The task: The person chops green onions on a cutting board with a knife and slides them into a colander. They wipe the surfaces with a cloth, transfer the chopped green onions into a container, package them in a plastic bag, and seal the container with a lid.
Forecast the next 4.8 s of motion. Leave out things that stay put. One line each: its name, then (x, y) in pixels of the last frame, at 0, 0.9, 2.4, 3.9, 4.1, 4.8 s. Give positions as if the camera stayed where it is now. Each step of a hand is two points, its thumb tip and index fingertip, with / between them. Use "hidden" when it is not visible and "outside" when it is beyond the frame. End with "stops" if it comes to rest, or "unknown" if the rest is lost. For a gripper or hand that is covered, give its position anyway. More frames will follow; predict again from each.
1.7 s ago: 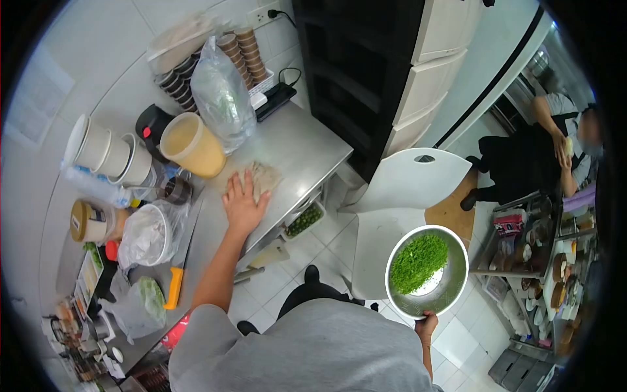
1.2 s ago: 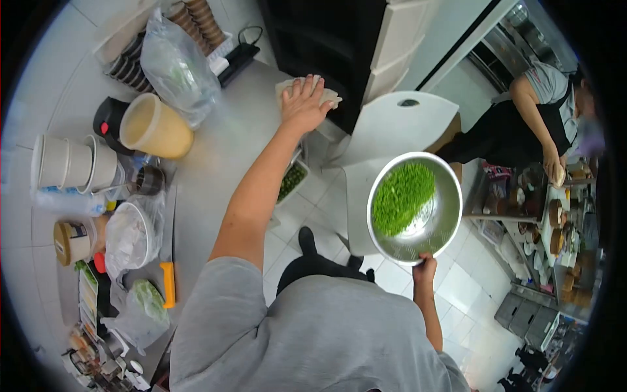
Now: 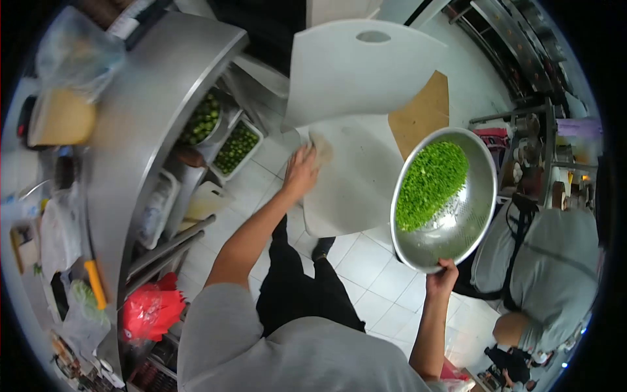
steel colander: (444, 200) (439, 215) (438, 183) (170, 46) outside outside
chopped green onions: (430, 184) (431, 200) (422, 168) (148, 50) outside (214, 16)
beige wiping cloth: (317, 151) (391, 200) (270, 235) (62, 270) stops
left hand: (314, 167)/(313, 148) (406, 206)/(410, 195) (272, 241)/(265, 237) (83, 147)/(86, 129) (78, 124)/(67, 105) (93, 109)/(81, 99)
right hand: (441, 261)/(443, 245) (430, 267)/(432, 255) (455, 250)/(454, 234) (318, 28)/(309, 14) (383, 19)/outside (382, 29)/(366, 1)

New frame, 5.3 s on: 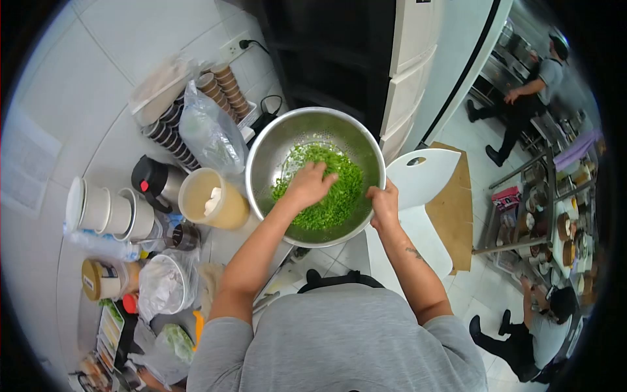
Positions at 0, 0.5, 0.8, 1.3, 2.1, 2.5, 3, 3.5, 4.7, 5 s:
steel colander: (315, 176) (313, 178) (317, 180) (317, 180) (311, 185) (319, 186) (327, 189) (330, 173) (318, 168) (315, 170)
chopped green onions: (325, 194) (326, 207) (329, 201) (333, 199) (327, 200) (331, 195) (344, 194) (348, 177) (331, 187) (325, 187)
left hand: (331, 171)/(318, 167) (344, 188)/(335, 183) (320, 173)/(310, 173) (330, 172)/(328, 164) (301, 197)/(313, 189) (294, 190)/(298, 179) (259, 194)/(247, 184) (269, 187)/(262, 182) (329, 174)/(335, 157) (325, 175)/(329, 166)
right hand: (368, 192)/(366, 175) (365, 185)/(361, 168) (366, 176)/(363, 169) (369, 165)/(363, 166) (359, 194)/(358, 181) (366, 192)/(365, 183) (379, 188)/(375, 184) (387, 166)/(381, 162) (374, 164)/(366, 159) (372, 162)/(365, 159)

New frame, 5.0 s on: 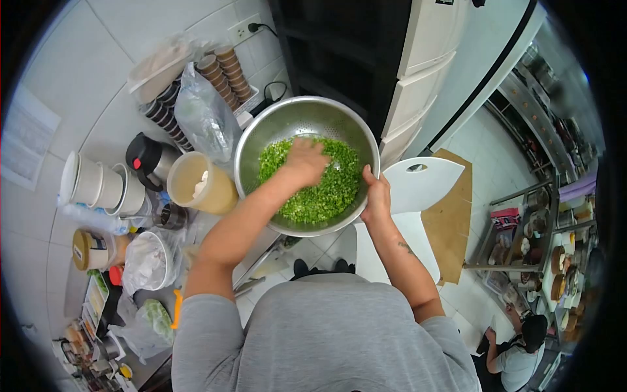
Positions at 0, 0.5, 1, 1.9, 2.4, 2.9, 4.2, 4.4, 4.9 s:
steel colander: (307, 166) (298, 166) (297, 166) (309, 171) (305, 166) (331, 126) (338, 104) (321, 82) (317, 77)
chopped green onions: (315, 184) (309, 184) (307, 182) (309, 186) (306, 182) (333, 142) (321, 121) (310, 95) (308, 89)
yellow plastic container: (202, 183) (202, 183) (202, 183) (202, 183) (202, 183) (239, 194) (206, 92) (229, 100) (209, 96)
large clear plastic bag: (206, 116) (206, 116) (206, 116) (212, 120) (146, 69) stops
left hand: (317, 171)/(323, 163) (304, 164)/(311, 157) (289, 178)/(295, 169) (191, 131)/(195, 101) (172, 180)/(162, 171) (212, 194)/(212, 178) (188, 71)/(192, 72) (209, 69)/(215, 69) (192, 75)/(198, 70)
right hand: (368, 165)/(361, 160) (348, 182)/(348, 164) (347, 173)/(341, 168) (360, 177)/(354, 173) (349, 187)/(341, 183) (389, 169)/(385, 158) (336, 155)/(353, 154) (330, 128)/(342, 132) (311, 116)/(332, 125)

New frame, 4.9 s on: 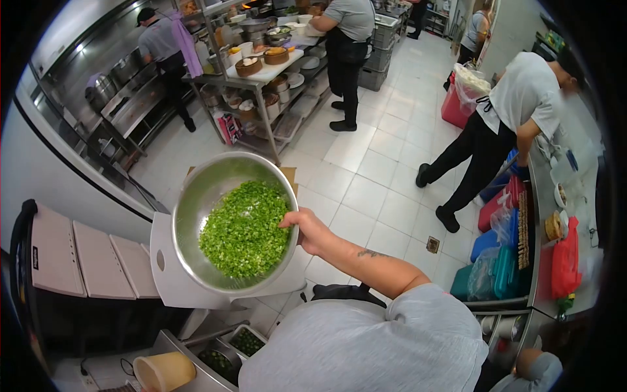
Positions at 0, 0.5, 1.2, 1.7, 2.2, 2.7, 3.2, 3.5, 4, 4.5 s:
steel colander: (235, 222) (220, 231) (231, 238) (234, 243) (221, 251) (224, 255) (214, 250) (210, 252) (216, 259) (216, 258)
chopped green onions: (245, 230) (232, 236) (239, 238) (239, 238) (223, 237) (243, 250) (228, 243) (229, 243) (234, 244) (241, 243)
yellow plastic container: (165, 372) (187, 359) (286, 273) stops
left hand: (149, 385)/(139, 381) (183, 377)/(165, 387) (228, 310)/(215, 310) (258, 303)/(248, 318) (229, 247)/(210, 254) (225, 227)/(209, 224) (216, 267)/(209, 281) (225, 266)/(217, 282) (246, 265)/(239, 278) (277, 255)/(272, 256)
right hand: (282, 222)/(278, 216) (268, 199)/(258, 201) (265, 179)/(246, 189) (257, 208)/(239, 216) (248, 205)/(228, 217) (247, 207)/(229, 220) (249, 218)/(230, 221) (249, 224)/(230, 226) (247, 211)/(228, 220) (248, 211)/(230, 221)

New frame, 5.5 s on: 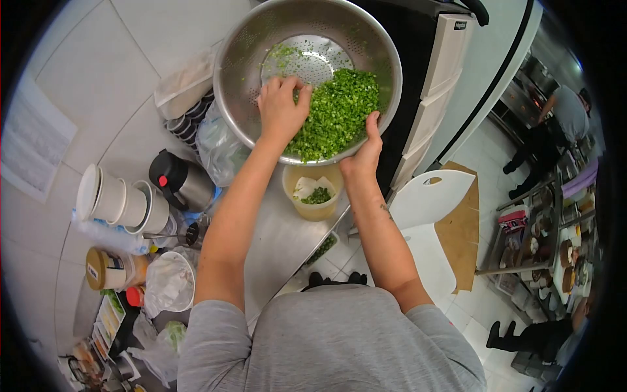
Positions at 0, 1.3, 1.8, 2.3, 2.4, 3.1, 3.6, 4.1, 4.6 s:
steel colander: (308, 80) (301, 81) (299, 83) stops
chopped green onions: (333, 114) (337, 108) (337, 110) (334, 115) (333, 116) (332, 122) (342, 120) (329, 134) (326, 137)
left hand: (307, 89)/(299, 87) (326, 122)/(311, 115) (321, 134)/(312, 134) (368, 91)/(366, 79) (365, 99)/(364, 87) (314, 116)/(310, 117) (341, 110)/(334, 99) (322, 118)/(318, 110) (319, 135)/(313, 132)

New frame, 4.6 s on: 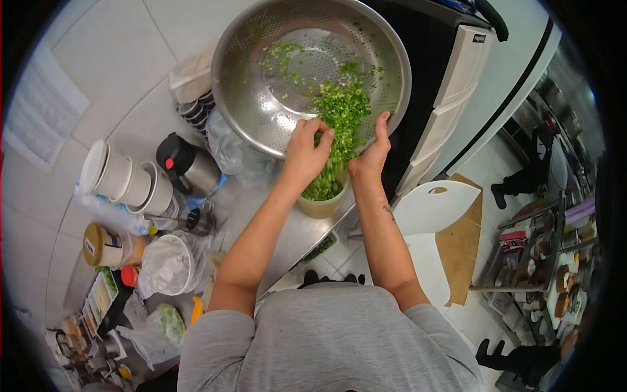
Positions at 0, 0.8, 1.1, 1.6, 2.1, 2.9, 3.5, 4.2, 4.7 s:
chopped green onions: (338, 135) (327, 186) stops
beige wiping cloth: (219, 268) (219, 268) (219, 268) (219, 268) (219, 268) (219, 268) (220, 278) (222, 188) (342, 75)
left hand: (331, 132)/(325, 129) (362, 141)/(359, 129) (335, 144)/(332, 136) (325, 163)/(326, 157) (330, 163)/(336, 159) (324, 130)/(332, 122) (222, 303)/(221, 283) (222, 214)/(216, 185) (321, 99)/(337, 79)

